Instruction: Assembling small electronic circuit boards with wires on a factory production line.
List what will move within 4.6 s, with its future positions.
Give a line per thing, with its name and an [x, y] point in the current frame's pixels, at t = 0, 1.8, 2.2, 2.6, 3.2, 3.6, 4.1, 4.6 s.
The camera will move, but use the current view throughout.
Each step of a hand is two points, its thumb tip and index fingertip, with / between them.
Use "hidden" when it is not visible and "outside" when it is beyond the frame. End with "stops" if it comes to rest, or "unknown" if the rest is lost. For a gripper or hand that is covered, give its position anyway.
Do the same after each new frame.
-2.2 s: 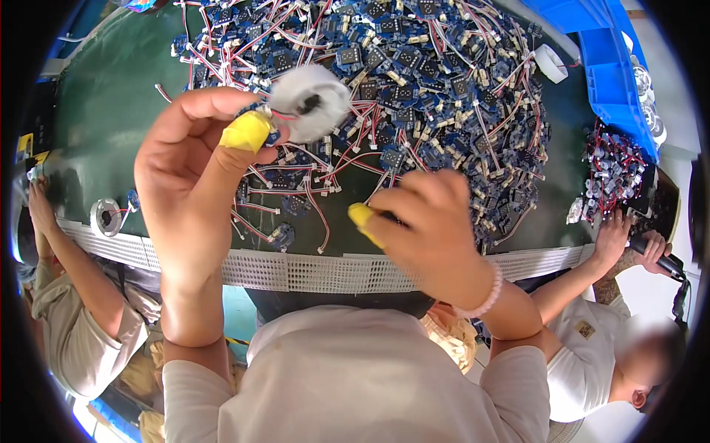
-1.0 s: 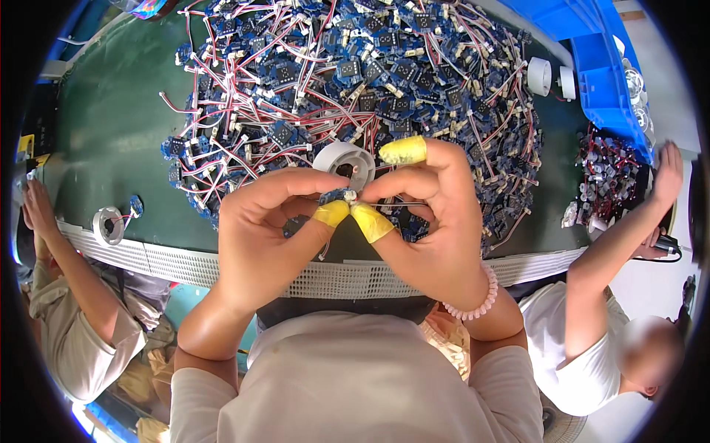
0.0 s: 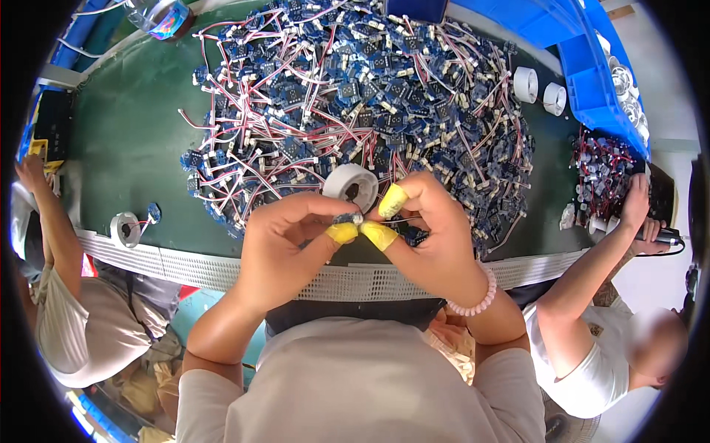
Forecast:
white round plastic housing: [351, 187] [366, 209] [346, 229] [121, 158] [127, 144] stops
small blue circuit board: [345, 219] [357, 234] [335, 262] [97, 172] [152, 135] stops
red and white connector wire: [390, 220] [388, 237] [368, 262] hidden hidden hidden hidden hidden
red and white connector wire: hidden hidden hidden hidden [461, 137] [424, 196] [392, 210] [390, 223]
small blue circuit board: hidden hidden hidden hidden hidden hidden [341, 203] [347, 220]
left hand: [340, 233]/[354, 209] [342, 241]/[361, 220] [318, 267]/[344, 252] [101, 178]/[97, 162] [316, 186]/[329, 167] [307, 191]/[326, 158] [340, 218]/[346, 192] [339, 232]/[358, 209]
right hand: [371, 230]/[385, 207] [382, 243]/[401, 232] [360, 275]/[371, 247] [379, 147]/[378, 151] [489, 129]/[491, 107] [405, 203]/[408, 190] [376, 217]/[379, 197] [375, 234]/[374, 214]

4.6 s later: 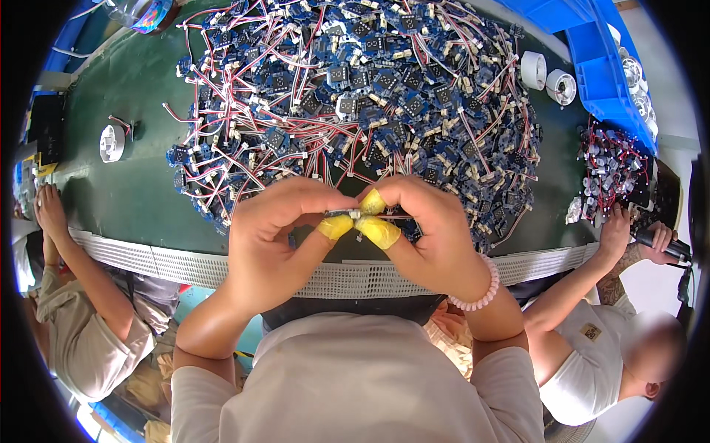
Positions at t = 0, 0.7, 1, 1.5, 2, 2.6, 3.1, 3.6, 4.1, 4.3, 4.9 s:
red and white connector wire: hidden hidden [341, 198] [375, 192] [417, 179] [368, 201] [375, 214] [382, 260] hidden hidden hidden
small blue circuit board: hidden hidden [346, 113] [339, 157] [317, 164] [339, 191] [344, 208] [354, 262] [306, 193] hidden hidden
red and white connector wire: hidden hidden hidden hidden hidden hidden hidden hidden [368, 209] [367, 210] [427, 170]
left hand: [331, 226]/[350, 201] [253, 151]/[277, 109] [326, 128]/[351, 95] [332, 182]/[329, 138] [325, 176]/[322, 151] [338, 206]/[350, 175] [334, 219]/[353, 198] [339, 269]/[365, 255] [278, 195]/[289, 157] [317, 120]/[329, 94] [334, 97]/[339, 70]
right hand: [370, 227]/[368, 206] [469, 186]/[461, 170] [374, 223]/[360, 204] [375, 214]/[371, 191] [425, 180]/[413, 154] [377, 217]/[368, 191] [378, 225]/[372, 211] [382, 267]/[373, 255] [426, 183]/[421, 170] [392, 243]/[379, 235] [435, 168]/[425, 160]

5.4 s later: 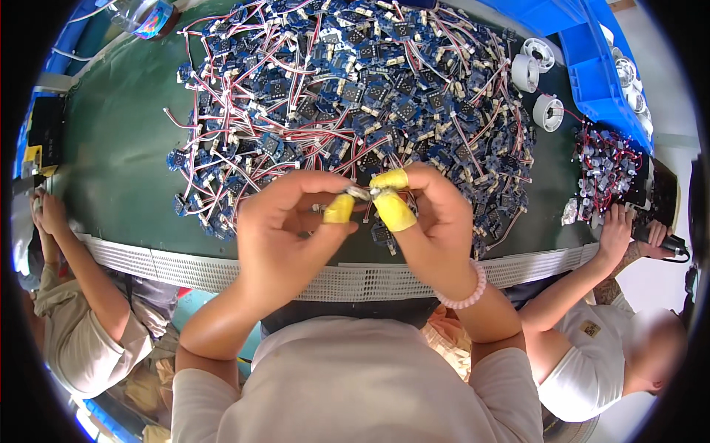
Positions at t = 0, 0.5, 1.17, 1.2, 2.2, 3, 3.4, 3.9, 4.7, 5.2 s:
red and white connector wire: [388, 192] [374, 214] [382, 214] [382, 214] [351, 197] [351, 197] [351, 197] hidden hidden hidden
small blue circuit board: [353, 193] [337, 206] [344, 202] [344, 203] [307, 202] [307, 202] [307, 202] hidden hidden hidden
small blue circuit board: hidden hidden hidden hidden hidden [320, 90] [284, 138] [324, 198] [355, 242] [335, 199]
red and white connector wire: hidden hidden hidden hidden hidden hidden hidden [406, 210] [392, 239] [383, 212]
left hand: [343, 217]/[344, 180] [342, 222]/[351, 188] [344, 218]/[360, 190] [344, 218]/[360, 191] [273, 190]/[288, 156] [313, 102]/[320, 86] [278, 160]/[279, 123] [330, 217]/[339, 183] [344, 246]/[365, 230] [333, 210]/[345, 183]
right hand: [378, 204]/[379, 185] [367, 226]/[371, 203] [372, 228]/[382, 212] [372, 229]/[382, 212] [427, 175]/[436, 153] [434, 202]/[431, 188] [378, 236]/[379, 226] [395, 213]/[405, 205] [384, 238]/[383, 219] [375, 220]/[373, 201]

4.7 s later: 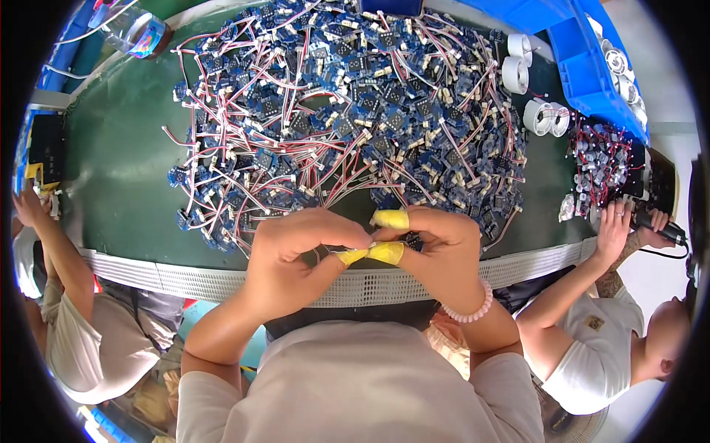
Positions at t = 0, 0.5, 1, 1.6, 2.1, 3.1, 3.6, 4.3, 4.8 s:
small blue circuit board: [353, 248] [332, 208] [329, 229] [306, 213] [322, 210] [336, 236] hidden hidden hidden
red and white connector wire: [388, 244] [378, 218] [367, 236] [356, 211] [364, 188] hidden hidden hidden hidden
white round plastic housing: [515, 74] [515, 74] [515, 74] [515, 74] [460, 193] [353, 244] [160, 104] [162, 114] hidden
white round plastic housing: [538, 116] [538, 116] [538, 116] [538, 116] [538, 116] [538, 116] [538, 116] [462, 201] [367, 196]
small blue circuit board: hidden hidden hidden hidden hidden hidden hidden [310, 197] [331, 218]
left hand: [342, 252]/[361, 236] [331, 218]/[340, 191] [327, 235]/[337, 221] [304, 222]/[308, 194] [321, 219]/[327, 196] [322, 237]/[333, 223] [151, 135]/[145, 96] [298, 207]/[305, 186] [318, 227]/[340, 203]
right hand: [381, 243]/[379, 225] [371, 227]/[369, 208] [360, 238]/[363, 227] [540, 100]/[546, 94] [478, 170]/[476, 152] [358, 259]/[345, 230] [548, 83]/[558, 86] [479, 203]/[485, 183] [358, 228]/[360, 218]

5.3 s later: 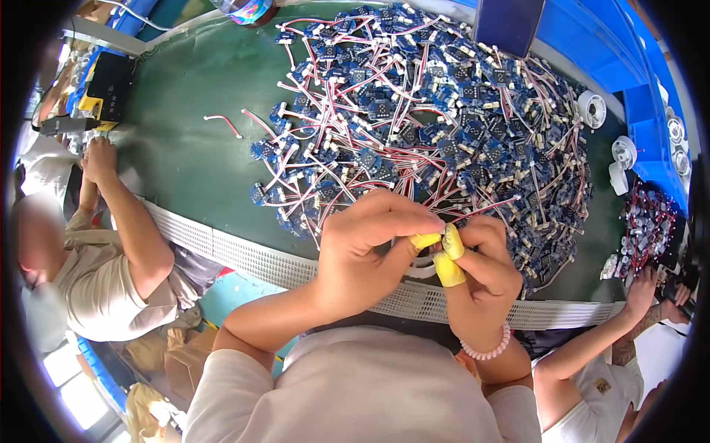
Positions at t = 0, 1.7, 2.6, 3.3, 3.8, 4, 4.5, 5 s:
white round plastic housing: [422, 264] hidden [134, 118] stops
white round plastic housing: [623, 152] [626, 155] [539, 232] [481, 223] [469, 247] [457, 246] [440, 258] [445, 279]
small blue circuit board: hidden hidden [452, 160] [435, 234] [430, 260] [411, 254] [389, 274] [400, 294]
left hand: [418, 233]/[436, 224] [374, 147]/[368, 73] [439, 168]/[453, 144] [422, 237]/[442, 224] [418, 260]/[439, 252] [410, 258]/[426, 244] [387, 277]/[398, 268] [401, 293]/[415, 287]
right hand: [438, 259]/[441, 242] [630, 160]/[636, 162] [565, 219]/[564, 196] [456, 249]/[460, 233] [472, 232]/[477, 214] [465, 195]/[465, 183] [460, 189]/[473, 170] [458, 221]/[449, 217]

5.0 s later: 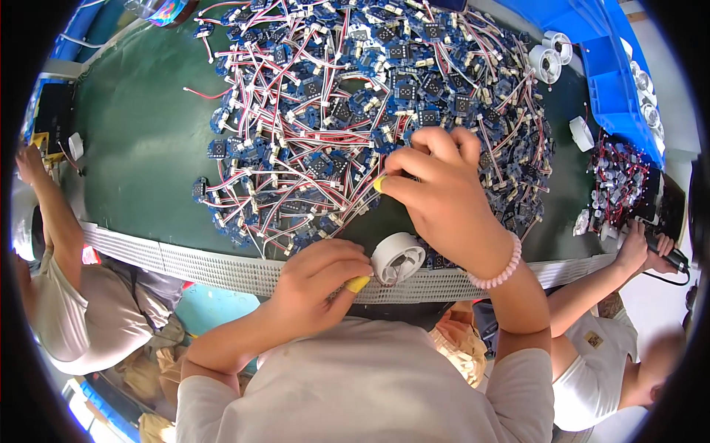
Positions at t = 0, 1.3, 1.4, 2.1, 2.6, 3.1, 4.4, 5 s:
white round plastic housing: [397, 258] [388, 210] [395, 200] [397, 219] [406, 317] [358, 239] [121, 125] [121, 125]
small blue circuit board: [353, 280] [358, 202] [360, 192] [370, 204] [358, 293] [260, 228] [131, 165] [131, 165]
red and white connector wire: [361, 199] [438, 93] [447, 165] [416, 217] [413, 300] [307, 242] [110, 143] [110, 143]
white round plastic housing: [545, 63] [545, 63] [545, 63] [545, 63] [545, 63] [545, 63] [411, 204] [391, 208]
small blue circuit board: hidden hidden hidden hidden hidden hidden [316, 201] [350, 218]
left hand: [355, 278]/[367, 271] [358, 215]/[368, 187] [361, 207]/[368, 177] [361, 216]/[373, 193] [345, 287]/[363, 288] [254, 226]/[244, 204] [314, 202]/[327, 184] [341, 228]/[358, 204]
right hand: [404, 193]/[392, 190] [471, 109]/[473, 96] [434, 163]/[434, 146] [394, 223]/[399, 212] [388, 301]/[391, 288] [514, 124]/[530, 103] [407, 202]/[410, 181] [378, 229]/[383, 214]

